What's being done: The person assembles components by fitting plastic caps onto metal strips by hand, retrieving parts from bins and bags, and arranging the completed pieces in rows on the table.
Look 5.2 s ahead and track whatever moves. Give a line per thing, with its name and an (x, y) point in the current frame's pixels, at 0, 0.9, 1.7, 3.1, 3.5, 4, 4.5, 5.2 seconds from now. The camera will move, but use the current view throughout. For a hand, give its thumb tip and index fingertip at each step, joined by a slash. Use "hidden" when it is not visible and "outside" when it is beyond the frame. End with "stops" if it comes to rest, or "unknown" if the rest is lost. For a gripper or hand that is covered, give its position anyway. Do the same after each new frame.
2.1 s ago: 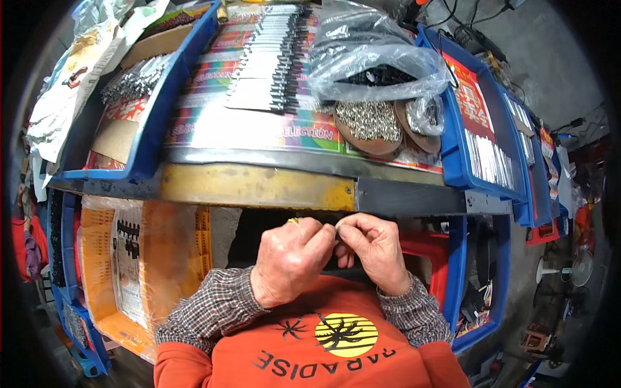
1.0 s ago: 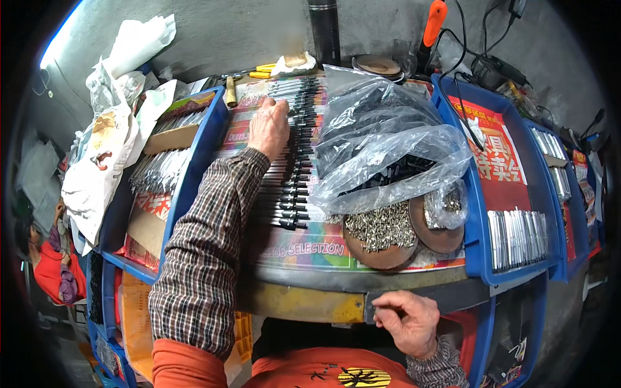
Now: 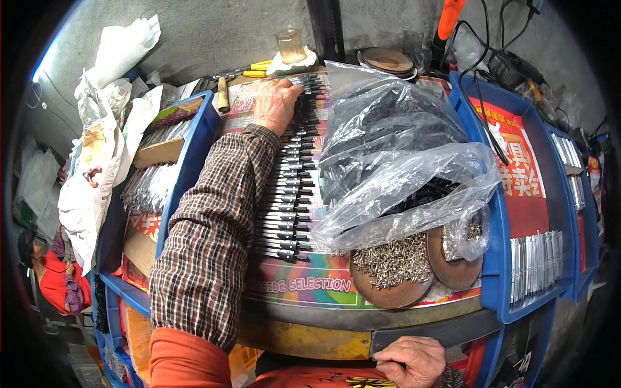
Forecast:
silver metal strip: hidden hidden hidden hidden hidden (148, 238) (189, 269) (252, 356)
silver metal strip: hidden hidden hidden hidden hidden hidden (537, 238) (541, 296)
left hand: (291, 95)/(298, 92) (161, 200)/(160, 198) (176, 276)/(172, 271) (163, 249)/(161, 246) (154, 231)/(150, 230) (144, 245)/(141, 235) (187, 281)/(182, 274) (256, 357)/(255, 353)
right hand: (380, 360)/(382, 354) (379, 365)/(382, 360) (382, 359)/(381, 357) (443, 335)/(446, 329) (542, 252)/(541, 245) (531, 236)/(532, 224) (532, 230)/(535, 223) (530, 302)/(532, 299)

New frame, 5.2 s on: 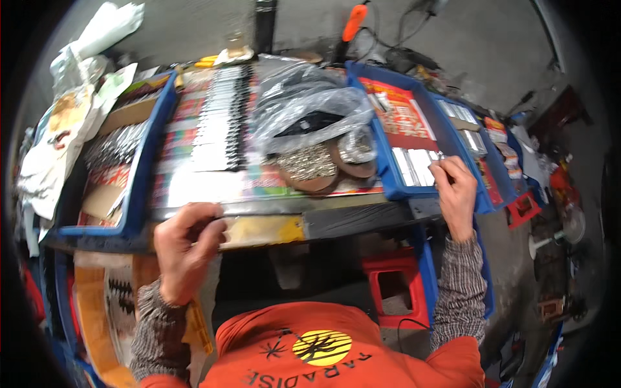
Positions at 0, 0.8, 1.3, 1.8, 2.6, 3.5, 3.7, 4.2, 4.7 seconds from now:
silver metal strip: (215, 219) (288, 262) (294, 268) (297, 268) (295, 282) (286, 244) (276, 238) (267, 234) (267, 239)
silver metal strip: (441, 161) (312, 263) (302, 271) (303, 271) (297, 284) (289, 247) (278, 241) (269, 236) (270, 243)
left hand: (219, 222)/(219, 214) (290, 260)/(291, 253) (294, 263)/(299, 260) (296, 263)/(301, 261) (301, 275)/(304, 273) (290, 252)/(287, 239) (280, 244)/(276, 234) (268, 240)/(265, 230) (269, 247)/(265, 237)
right hand: (433, 166)/(435, 167) (307, 268)/(299, 244) (298, 275)/(291, 244) (299, 275)/(292, 245) (310, 266)/(300, 250) (318, 211)/(318, 203) (328, 140)/(331, 134) (321, 125)/(329, 121) (327, 128)/(330, 123)

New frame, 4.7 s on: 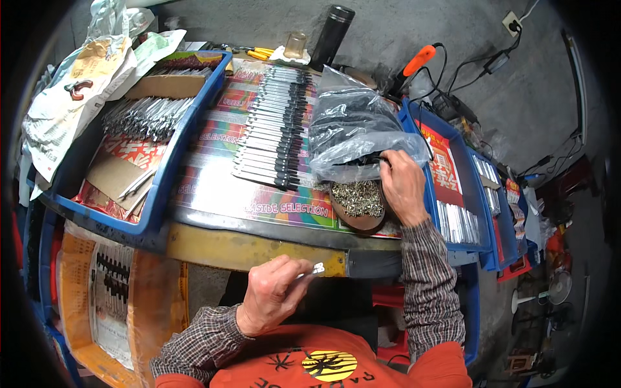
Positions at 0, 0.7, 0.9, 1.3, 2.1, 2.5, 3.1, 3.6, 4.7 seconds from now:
silver metal strip: (309, 270) (327, 292) (330, 292) (335, 297) (330, 313) (324, 318) (323, 320) (323, 317) (333, 302)
silver metal strip: (310, 274) (329, 295) (331, 296) (336, 299) (330, 315) (325, 320) (323, 322) (324, 318) (333, 304)
black plastic cap: (380, 158) (353, 280) (352, 285) (348, 293) (337, 309) (332, 317) (330, 319) (329, 316) (343, 301)
left hand: (307, 277)/(308, 268) (324, 298)/(329, 289) (325, 299)/(331, 290) (332, 302)/(336, 294) (325, 316)/(328, 309) (320, 323)/(323, 315) (318, 325)/(321, 317) (318, 321)/(322, 313) (326, 310)/(330, 299)
right hand: (382, 163)/(384, 158) (364, 280)/(355, 271) (363, 284)/(354, 276) (359, 286)/(350, 281) (340, 309)/(333, 302) (329, 324)/(329, 311) (327, 325)/(328, 315) (327, 320)/(328, 311) (342, 307)/(346, 291)

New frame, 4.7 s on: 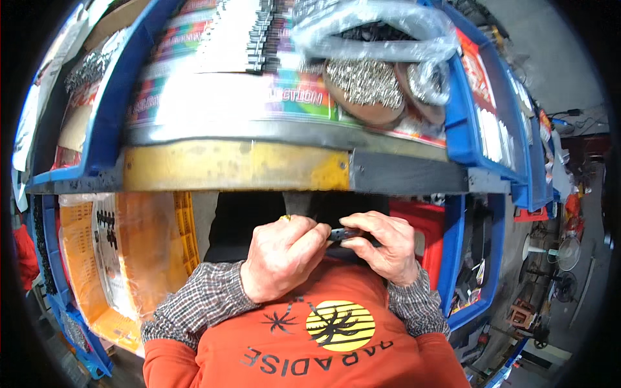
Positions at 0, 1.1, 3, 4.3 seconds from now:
silver metal strip: (329, 235) hidden (308, 230) hidden
silver metal strip: (330, 238) hidden (309, 234) hidden
black plastic cap: (343, 234) hidden (320, 229) (319, 234)
right hand: (342, 242)/(347, 220) (380, 131)/(386, 105) (382, 134)/(385, 128) (328, 239)/(326, 229)

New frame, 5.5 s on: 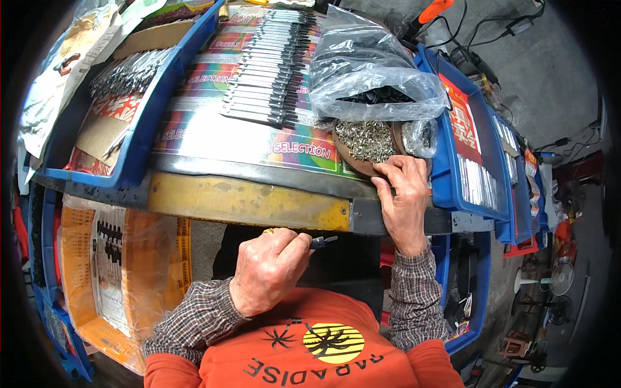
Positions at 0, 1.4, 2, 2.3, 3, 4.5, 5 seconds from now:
black plastic cap: (321, 242) (322, 251) (325, 244) (328, 228) (287, 42) hidden hidden
left hand: (302, 252)/(306, 242) (308, 260)/(313, 250) (311, 259)/(317, 250) (313, 237)/(315, 230) (273, 42)/(276, 37) (286, 11)/(293, 11) (197, 21)/(198, 18)
right hand: (377, 180)/(380, 165) (328, 263)/(327, 249) (334, 266)/(330, 250) (341, 242)/(339, 225) (365, 211)/(368, 193) (354, 221)/(354, 204) (358, 224)/(359, 213)

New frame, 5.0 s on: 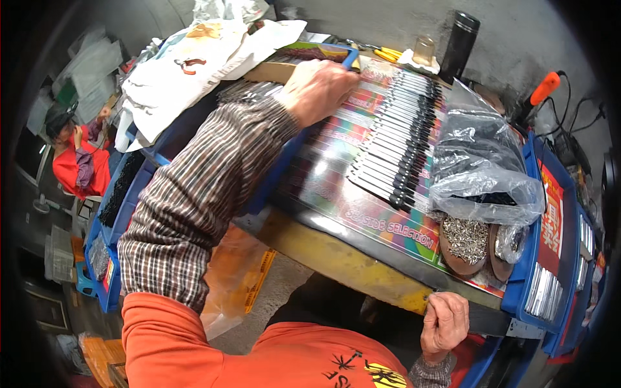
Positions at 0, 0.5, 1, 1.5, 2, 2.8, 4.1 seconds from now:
silver metal strip: hidden hidden hidden hidden (284, 122) (353, 222) (407, 324)
silver metal strip: hidden hidden hidden hidden hidden (546, 267) (409, 329)
left hand: (343, 90)/(344, 87) (249, 160)/(248, 156) (277, 150)/(270, 146) (253, 123)/(251, 120) (276, 130)/(278, 123) (350, 222)/(353, 220) (409, 323)/(413, 320)
right hand: (427, 303)/(431, 296) (427, 307)/(429, 301) (449, 308)/(453, 301) (538, 287)/(541, 282) (544, 262)/(544, 253) (542, 270)/(546, 264) (400, 329)/(418, 303)

